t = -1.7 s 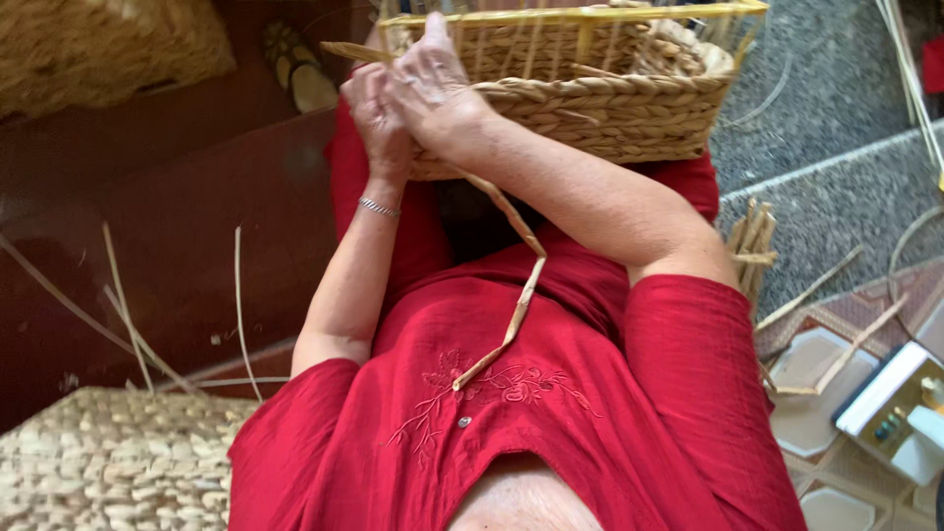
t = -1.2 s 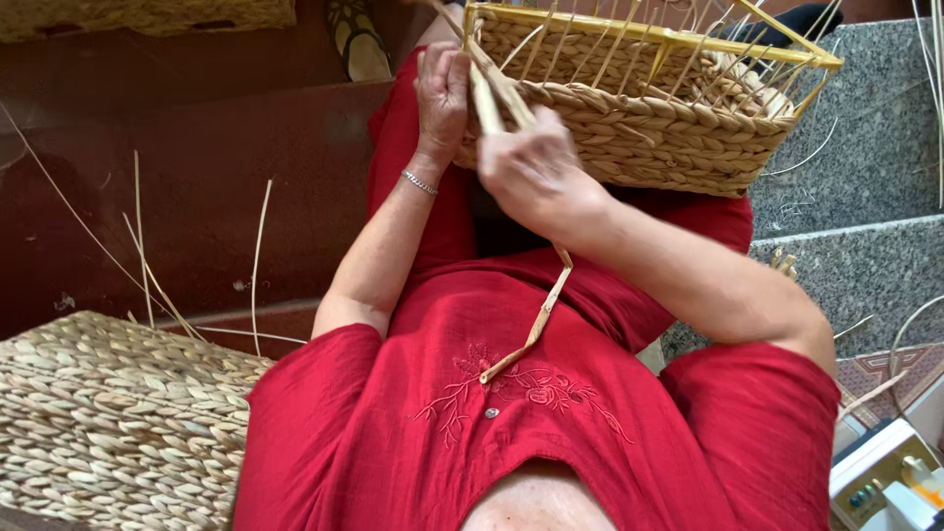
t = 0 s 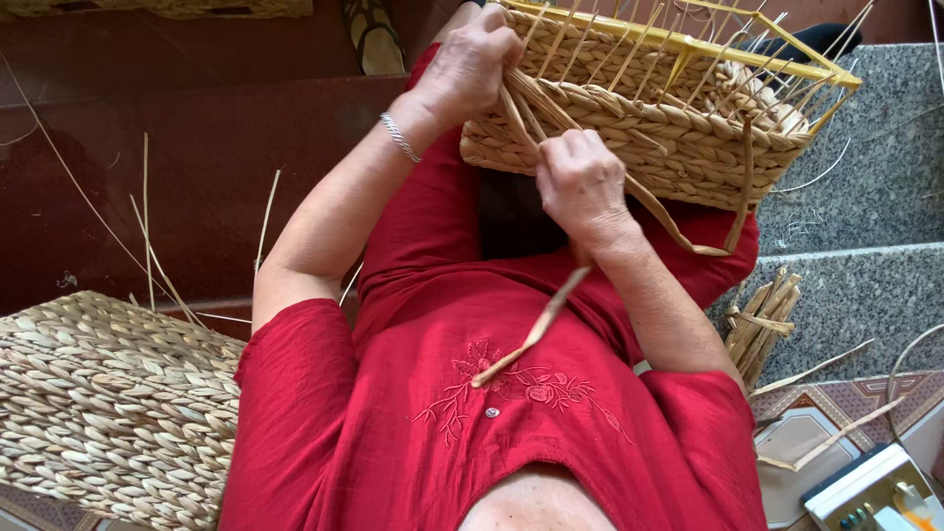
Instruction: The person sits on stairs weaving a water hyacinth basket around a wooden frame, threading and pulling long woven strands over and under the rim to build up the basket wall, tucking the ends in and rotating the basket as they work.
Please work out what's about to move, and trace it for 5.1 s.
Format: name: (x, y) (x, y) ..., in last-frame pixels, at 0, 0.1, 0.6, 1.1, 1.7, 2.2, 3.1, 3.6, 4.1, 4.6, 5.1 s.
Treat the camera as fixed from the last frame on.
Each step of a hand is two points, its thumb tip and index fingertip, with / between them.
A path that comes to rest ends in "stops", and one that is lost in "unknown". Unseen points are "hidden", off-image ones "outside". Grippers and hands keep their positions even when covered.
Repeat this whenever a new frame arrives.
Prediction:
woven water hyacinth basket with yellow frame: (649, 106) (649, 107) (638, 113) (644, 118) (638, 122) (645, 125) (644, 130) (642, 135) (630, 130) (630, 138) (622, 132)
long water hyacinth strand: (575, 277) (608, 278) (618, 178) (568, 211) (611, 221) (670, 235) (691, 188) (678, 185) (574, 141) (676, 193) (739, 152)
left hand: (508, 58)/(515, 56) (503, 55)/(514, 62) (520, 65)/(516, 61) (508, 71)/(501, 72) (509, 61)/(515, 45) (514, 85)/(546, 77) (524, 104)/(539, 81) (528, 80)/(526, 72) (528, 75)/(543, 66) (525, 81)/(531, 77) (535, 95)/(531, 89)
right hand: (532, 162)/(543, 148) (544, 145)/(556, 135) (598, 52)/(602, 57) (537, 75)/(570, 69) (698, 157)/(731, 139) (555, 126)/(563, 120) (574, 94)/(580, 92) (538, 106)/(564, 113) (582, 170)/(597, 148) (753, 263)/(783, 245) (891, 134)/(860, 139)

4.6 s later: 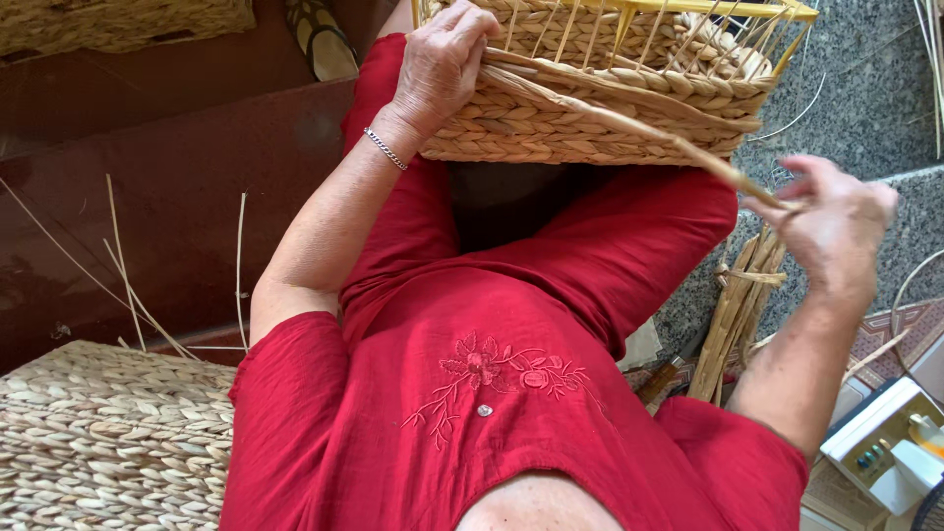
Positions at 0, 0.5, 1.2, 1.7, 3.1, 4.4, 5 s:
woven water hyacinth basket with yellow frame: (605, 81) (596, 77) (604, 68) (597, 74) (579, 94) (595, 81) (584, 93)
long water hyacinth strand: (664, 137) (725, 78) (498, 7) (685, 7) (551, 99) (647, 56) (674, 56)
left hand: (482, 36)/(487, 30) (496, 51)/(490, 44) (489, 40)/(476, 17) (506, 62)/(508, 46) (494, 64)/(509, 57) (517, 80)/(528, 65) (513, 72)/(509, 79)
right hand: (755, 199)/(785, 176) (895, 26)/(860, 39) (509, 57)/(506, 47) (545, 45)/(555, 31) (567, 109)/(570, 107) (540, 76)/(531, 77) (550, 83)/(576, 77)

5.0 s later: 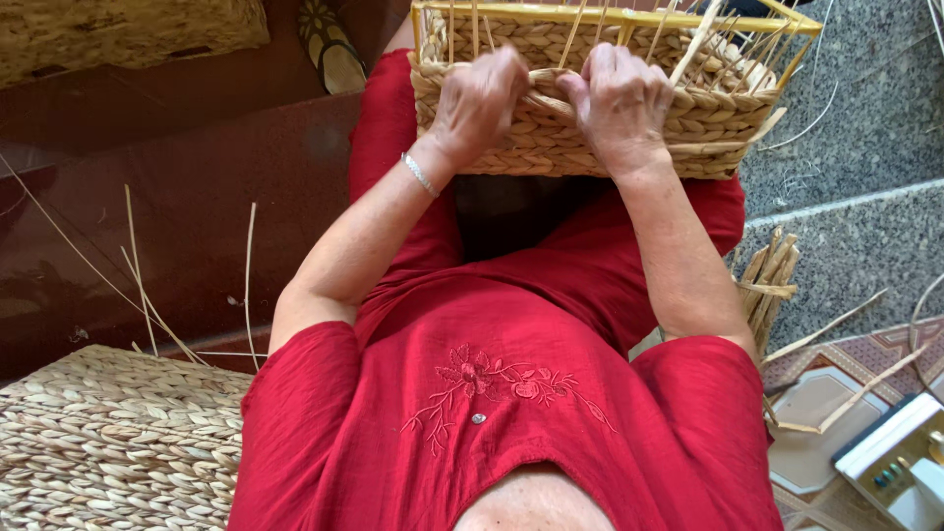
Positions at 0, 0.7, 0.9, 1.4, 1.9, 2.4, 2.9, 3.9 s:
woven water hyacinth basket with yellow frame: (597, 91) (586, 104) (581, 106) (591, 97) stops
long water hyacinth strand: (690, 52) (638, 165) (593, 138) (747, 73) (712, 90) (596, 99) (631, 109) (610, 42)
left hand: (524, 72)/(520, 79) (527, 68)/(535, 56) (534, 67)/(545, 60) (554, 120)/(544, 96) (541, 104)/(542, 98) (556, 46)/(554, 5) (541, 113)/(569, 68) (570, 63)/(565, 51)
right hand: (562, 83)/(588, 76) (732, 138)/(745, 139) (597, 166)/(614, 148) (631, 47)/(635, 59) (567, 69)/(602, 67) (593, 117)/(620, 108) (643, 122)/(670, 104) (569, 97)/(566, 92)

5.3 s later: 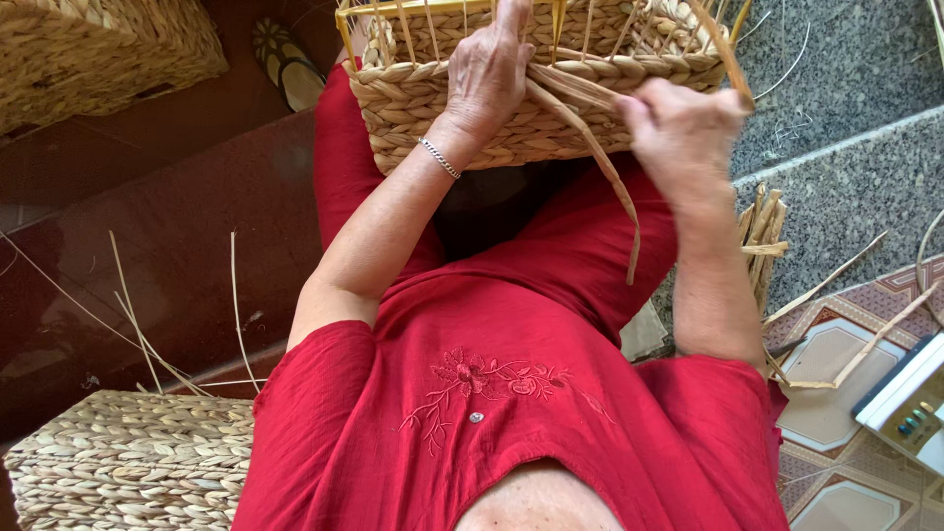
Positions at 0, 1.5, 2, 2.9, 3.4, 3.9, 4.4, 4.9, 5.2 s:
woven water hyacinth basket with yellow frame: (538, 80) (523, 76) (526, 73) (484, 96) (485, 99) (473, 95) (481, 96) (472, 99) (470, 105)
long water hyacinth strand: (597, 93) (529, 15) (559, 8) (539, 75) (621, 118) (552, 164) (585, 114) (577, 90) (637, 130)
left hand: (532, 32)/outside (534, 65)/(528, 35) (498, 111)/(514, 84) outside/(300, 28) (292, 13)/(279, 17) (516, 63)/(506, 65) (503, 99)/(527, 69) (515, 100)/(519, 57) (498, 118)/(493, 116)
right hand: (625, 104)/(642, 115) (550, 20)/(536, 14) (603, 17)/outside (580, 90)/(570, 104) (661, 123)/(638, 120) (566, 180)/(575, 180) (613, 111)/(621, 109) (609, 91)/(618, 87) (529, 91)/(561, 97)

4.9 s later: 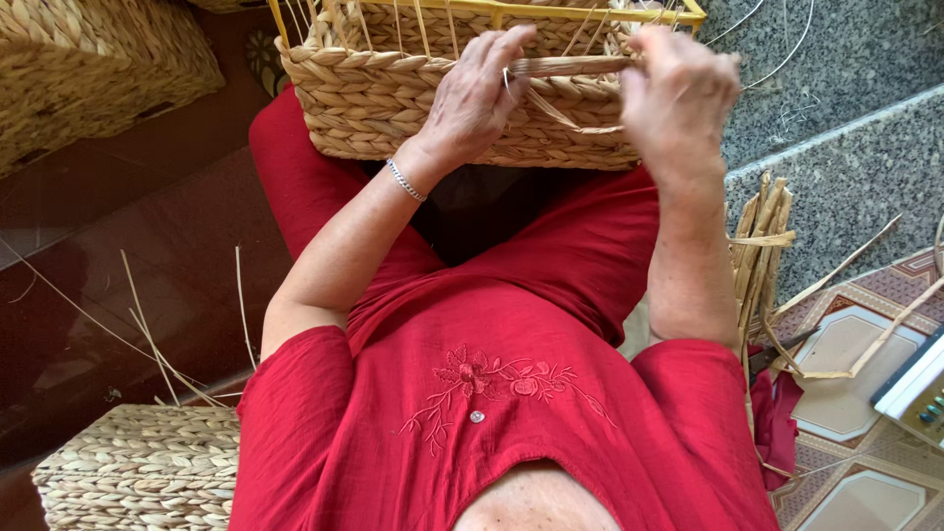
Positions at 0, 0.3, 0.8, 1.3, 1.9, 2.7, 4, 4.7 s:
woven water hyacinth basket with yellow frame: (479, 80) (478, 88) (475, 76) (464, 78) (464, 80) (464, 93) (468, 94) (457, 88)
long water hyacinth strand: (590, 65) (657, 102) (627, 107) (573, 113) (596, 67) (610, 113) (594, 88) (596, 104)
tied bundle of dried hyacinth stalks: (761, 265) (761, 265) (761, 265) (761, 265) (761, 265) (761, 265) (755, 222) (731, 222)
left hand: (525, 78)/(527, 30) (508, 99)/(503, 97) (524, 44)/outside (518, 52)/(531, 40) (554, 80)/(543, 68) (528, 79)/(527, 72) (527, 102)/(527, 101) (535, 61)/(530, 57)
right hand: (625, 63)/(634, 58) (539, 70)/(573, 74) (659, 124)/(679, 133) (586, 127)/(594, 124) (612, 49)/(621, 52) (672, 130)/(691, 135) (577, 105)/(589, 103) (586, 126)/(622, 87)

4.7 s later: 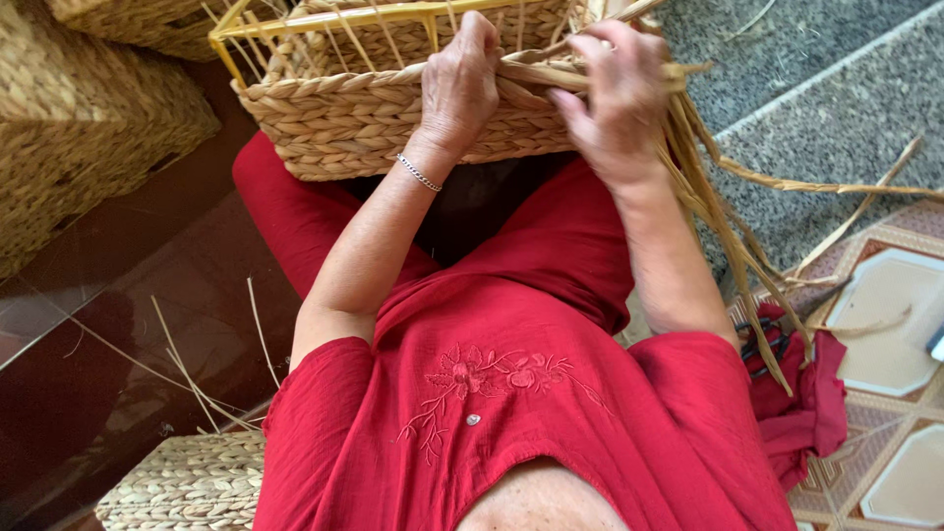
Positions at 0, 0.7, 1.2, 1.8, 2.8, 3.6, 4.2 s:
long water hyacinth strand: (561, 74) (648, 136) (586, 99) (702, 171) (615, 70) (678, 61) (691, 120)
tied bundle of dried hyacinth stalks: (696, 170) (711, 173) (759, 237) (826, 324) stops
left hand: (492, 42)/(485, 40) (486, 48)/(478, 42) (484, 50)/(473, 47) (480, 53)/(471, 48) (509, 43)/(513, 36) (515, 71)/(518, 63) (532, 36)/outside
right hand: (556, 97)/(580, 51) (702, 179)/(726, 165) (596, 122)/(656, 47) (771, 315)/(830, 284) (619, 80)/(635, 80) (551, 66)/(574, 54) (578, 63)/(596, 54)

